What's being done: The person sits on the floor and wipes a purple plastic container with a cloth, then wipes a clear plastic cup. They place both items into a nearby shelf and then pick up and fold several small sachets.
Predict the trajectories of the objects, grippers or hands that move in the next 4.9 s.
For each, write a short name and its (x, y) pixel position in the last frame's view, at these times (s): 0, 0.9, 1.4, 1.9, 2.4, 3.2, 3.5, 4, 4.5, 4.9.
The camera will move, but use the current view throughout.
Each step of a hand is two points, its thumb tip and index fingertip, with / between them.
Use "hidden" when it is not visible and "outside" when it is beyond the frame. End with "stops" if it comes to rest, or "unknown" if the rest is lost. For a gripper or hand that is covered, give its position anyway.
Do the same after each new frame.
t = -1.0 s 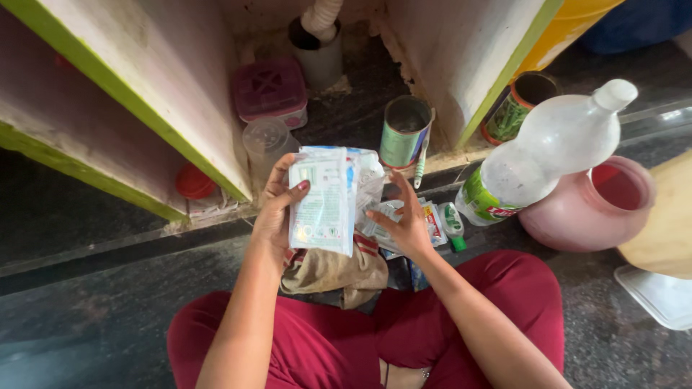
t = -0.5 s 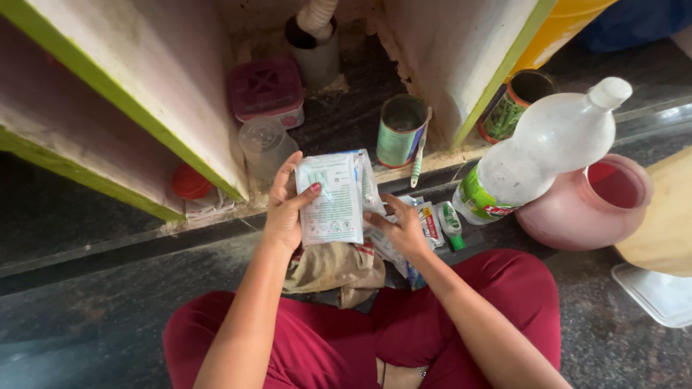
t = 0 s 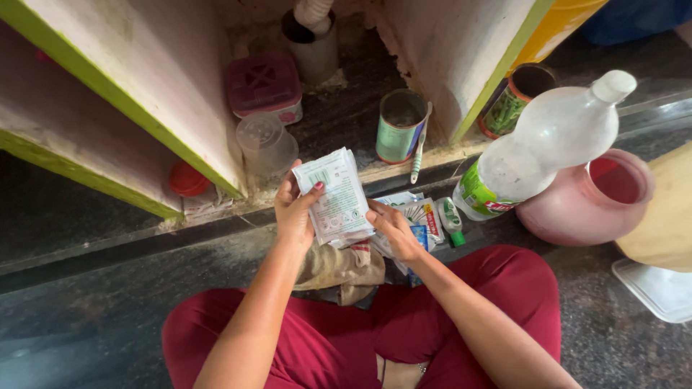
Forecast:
strip of white Ariel detergent sachets: (334, 198) (347, 196) (326, 197) (294, 181) (339, 205) (344, 209) (333, 197) (344, 199) (337, 206) (338, 208)
left hand: (320, 186)/(302, 163) (376, 215)/(322, 175) (324, 202)/(316, 171) (282, 187)/(288, 166) (354, 208)/(324, 160) (347, 211)/(342, 183) (319, 195)/(333, 193) (341, 201)/(331, 175) (352, 207)/(322, 172) (350, 203)/(326, 173)
right hand: (368, 214)/(358, 200) (356, 236)/(361, 231) (355, 248)/(358, 209) (381, 220)/(384, 214) (384, 217)/(384, 206) (381, 249)/(384, 198) (370, 250)/(373, 191) (378, 203)/(375, 180) (348, 251)/(351, 198) (350, 240)/(359, 190)

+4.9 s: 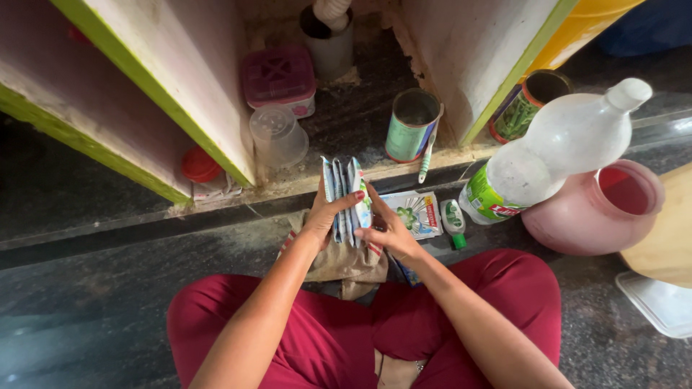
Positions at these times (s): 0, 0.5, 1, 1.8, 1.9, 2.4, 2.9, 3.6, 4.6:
strip of white Ariel detergent sachets: (346, 200) (347, 197) (349, 196) (350, 199) (352, 199) (353, 196) (352, 192) (357, 176) (273, 58)
left hand: (360, 196)/(336, 165) (353, 187)/(344, 170) (361, 200)/(346, 173) (337, 200)/(356, 195) (339, 199)/(358, 194) (351, 192)/(341, 184) (348, 186)/(337, 179) (348, 175)/(346, 175) (336, 173)/(343, 170)
right hand: (358, 233)/(368, 183) (360, 227)/(368, 183) (361, 227)/(367, 187) (366, 213)/(356, 209) (366, 215)/(356, 213) (361, 215)/(363, 203) (374, 209)/(368, 205) (364, 189)/(371, 183) (276, 63)/(307, 57)

